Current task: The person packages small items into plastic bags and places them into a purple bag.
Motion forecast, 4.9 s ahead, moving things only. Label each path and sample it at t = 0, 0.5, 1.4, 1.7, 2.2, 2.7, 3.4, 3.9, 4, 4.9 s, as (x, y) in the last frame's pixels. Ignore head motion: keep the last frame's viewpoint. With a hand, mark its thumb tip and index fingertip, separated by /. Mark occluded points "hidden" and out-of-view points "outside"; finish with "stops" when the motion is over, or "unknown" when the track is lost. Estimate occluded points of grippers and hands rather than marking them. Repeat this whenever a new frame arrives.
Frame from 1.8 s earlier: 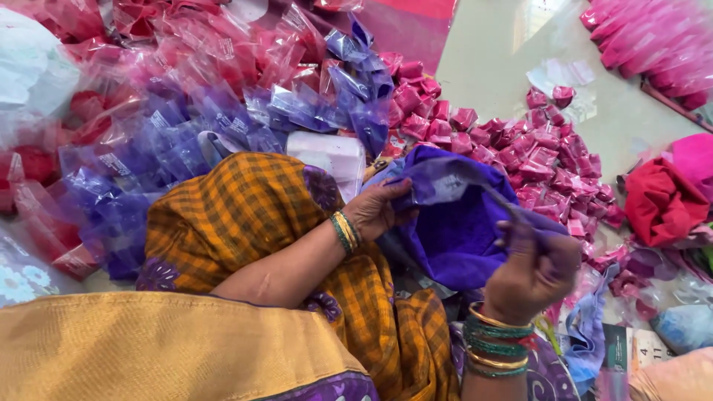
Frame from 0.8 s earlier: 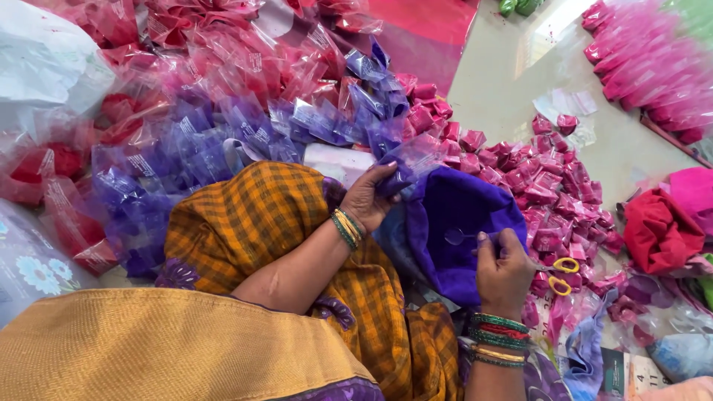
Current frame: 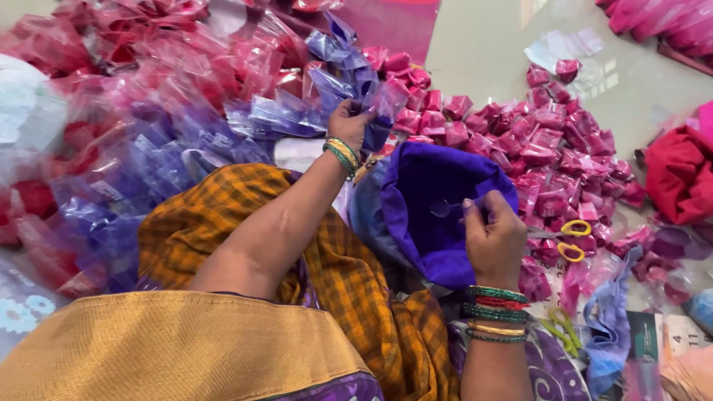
metal spoon: (458, 206) (462, 205) (462, 209) (455, 211) (463, 223) (457, 229) (451, 229) (455, 216) stops
clear pouch of purple powder: (380, 111) (378, 128) stops
clear plastic pouch: hidden hidden hidden hidden hidden (354, 195) (362, 168) (393, 208) (379, 222) (380, 226)
left hand: (375, 109)/(369, 107) (344, 143)/(346, 136) (330, 183)/(318, 167) (335, 183)/(329, 182) (365, 188)/(346, 180) (370, 190)/(351, 186) (366, 152)/(347, 162) (399, 199)/(397, 179) (400, 204)/(404, 183) (395, 195)/(385, 165)
right hand: (469, 198)/(479, 211) (472, 196)/(482, 206) (463, 196)/(475, 201) (453, 204)/(467, 204) (471, 221)/(489, 219) (474, 209)/(484, 210) (458, 202)/(464, 203) (413, 218)/(397, 197) (410, 221)/(401, 202) (409, 256)/(402, 241)

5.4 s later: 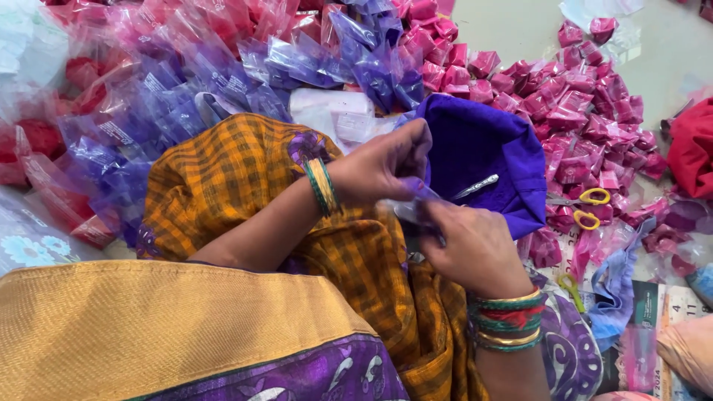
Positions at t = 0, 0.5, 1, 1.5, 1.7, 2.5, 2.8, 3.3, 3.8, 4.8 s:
metal spoon: (474, 188) (474, 188) (474, 188) (474, 188) (474, 188) (474, 188) (495, 188) (486, 178) (487, 172) (461, 158)
clear plastic pouch: (410, 206) (437, 161) (414, 156) (390, 141) (387, 142) (394, 146) (390, 146) (388, 141) (387, 142) (402, 136)
left hand: (421, 191)/(421, 155) (403, 116)/(374, 95) (406, 161)/(434, 106) (367, 107)/(380, 99) (363, 109)/(390, 115) (367, 110)/(396, 119) (364, 111)/(397, 120) (358, 109)/(386, 112) (356, 111)/(385, 113) (372, 105)/(395, 110)
right hand: (417, 239)/(421, 211) (410, 221)/(424, 174) (432, 221)/(405, 164) (446, 193)/(437, 182) (497, 189)/(497, 171) (493, 184)/(496, 184) (482, 194)/(492, 190) (497, 182)/(510, 192) (500, 181)/(513, 191) (522, 184)/(534, 190)

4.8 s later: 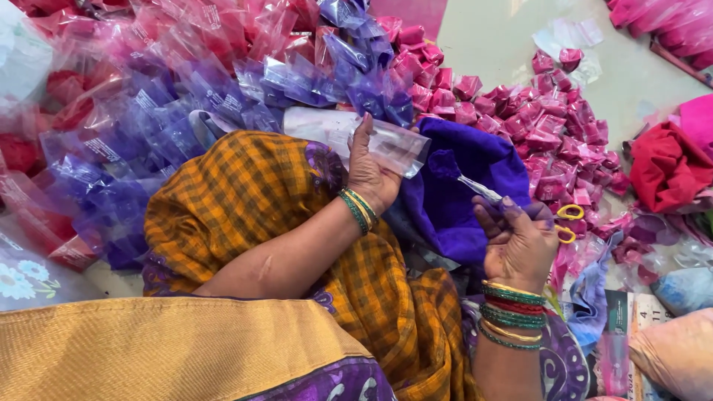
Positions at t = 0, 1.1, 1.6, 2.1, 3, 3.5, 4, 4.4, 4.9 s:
metal spoon: (472, 185) (461, 200) (471, 187) (476, 188) (471, 196) (475, 192) hidden hidden hidden
clear plastic pouch: (394, 148) (390, 158) (388, 148) (393, 149) (388, 141) (406, 143) (423, 171) (404, 180) (405, 178)
left hand: (365, 116)/(387, 121) (366, 128)/(380, 127) (360, 121)/(387, 121) (364, 123)/(394, 122) (360, 121)/(390, 116) (372, 122)/(403, 119) (401, 144)/(395, 118) (386, 157)/(413, 171) (382, 134)/(403, 156)
right hand: (512, 200)/(524, 206) (470, 199)/(482, 208) (490, 200)/(504, 210) (517, 210)/(524, 214) (499, 205)/(510, 217) (487, 199)/(499, 213) (473, 199)/(481, 209) (449, 213)/(462, 217) (467, 213)/(482, 222)

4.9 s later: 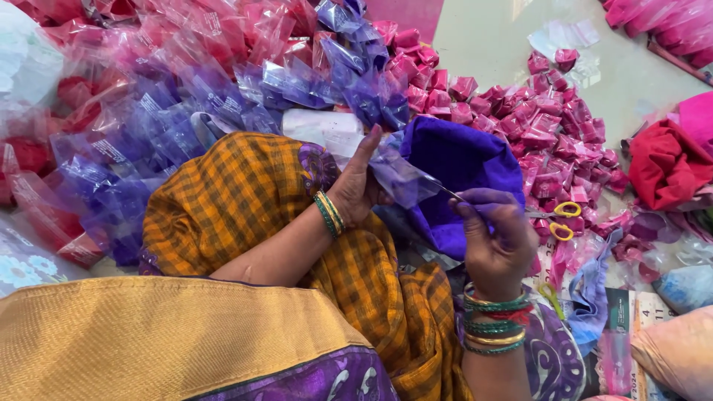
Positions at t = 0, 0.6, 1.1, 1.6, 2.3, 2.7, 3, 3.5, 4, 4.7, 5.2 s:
metal spoon: (448, 192) (485, 170) (452, 193) (464, 185) (485, 192) (471, 195) (442, 188) (491, 188) (444, 187) (476, 189) (435, 180)
clear plastic pouch: (401, 175) (378, 159) (386, 165) (388, 165) (397, 166) (398, 168) (403, 169) (387, 161) (386, 164) (393, 162) (396, 164)
left hand: (377, 132)/(398, 154) (362, 125)/(381, 143) (369, 126)/(390, 143) (369, 127)/(388, 141) (355, 132)/(377, 142) (353, 133)/(377, 140) (358, 132)/(372, 134) (357, 133)/(385, 142) stops
right hand: (460, 206)/(475, 213) (524, 192)/(531, 208) (465, 192)/(474, 201) (490, 194)/(500, 206) (529, 210)/(537, 217) (512, 206)/(519, 213) (471, 197)/(475, 205) (519, 197)/(526, 205) (459, 188)/(469, 197) (507, 202)/(517, 208) (454, 187)/(456, 186)

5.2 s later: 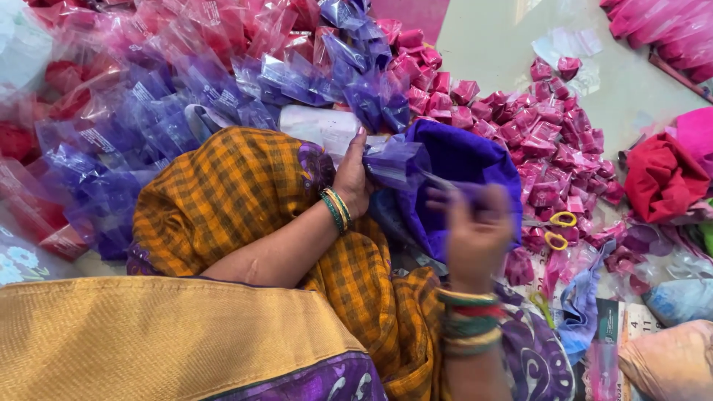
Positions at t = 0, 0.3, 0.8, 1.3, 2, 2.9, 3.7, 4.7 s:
metal spoon: (437, 180) (418, 154) (441, 202) (451, 185) (464, 190) (404, 168) (443, 219) hidden
clear plastic pouch: (396, 163) (380, 154) (378, 161) (382, 162) (387, 160) (387, 158) (381, 136) (434, 193)
left hand: (359, 129)/(381, 136) (348, 130)/(379, 145) (347, 129)/(382, 141) (348, 130)/(384, 139) (349, 127)/(385, 138) (343, 123)/(385, 137) (343, 113)/(373, 134) (424, 202)/(425, 179)
right hand: (456, 188)/(458, 188) (438, 198)/(438, 204) (454, 193)/(462, 199) (476, 197)/(487, 205) (498, 204)/(506, 213) (420, 204)/(421, 207) (440, 217)/(450, 215) (440, 212)/(456, 200)

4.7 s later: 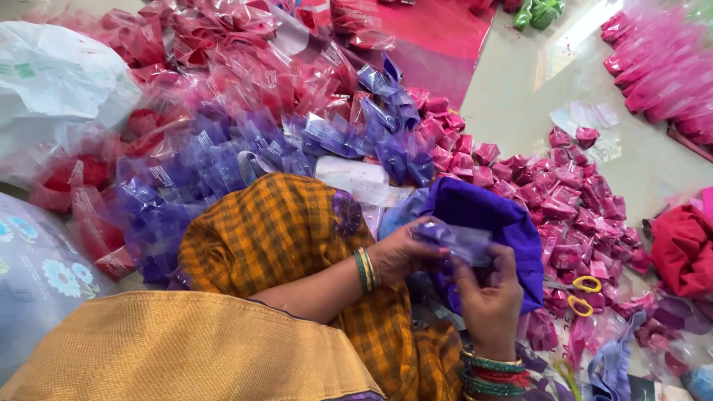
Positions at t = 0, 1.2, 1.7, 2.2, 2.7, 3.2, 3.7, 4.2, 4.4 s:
clear plastic pouch: (455, 242) (431, 64) (429, 75) stops
empty clear plastic pouch: hidden hidden (383, 182) (385, 174) (442, 212) (470, 219) (459, 223) (456, 225) (443, 223)
left hand: (443, 249)/(445, 227) (416, 68)/(418, 61) (368, 199)/(382, 169) (381, 175)/(379, 166) (437, 225)/(440, 184) (434, 217)/(435, 217) (445, 207)/(433, 197) (451, 220)/(449, 225) (444, 217)/(442, 222)
right hand: (458, 260)/(474, 249) (507, 265)/(513, 256) (516, 252)/(520, 245) (495, 242)/(500, 237) (459, 221)/(455, 210) (501, 219)/(504, 221) (482, 223)/(488, 238) (452, 233)/(468, 236) (448, 234)/(459, 224)

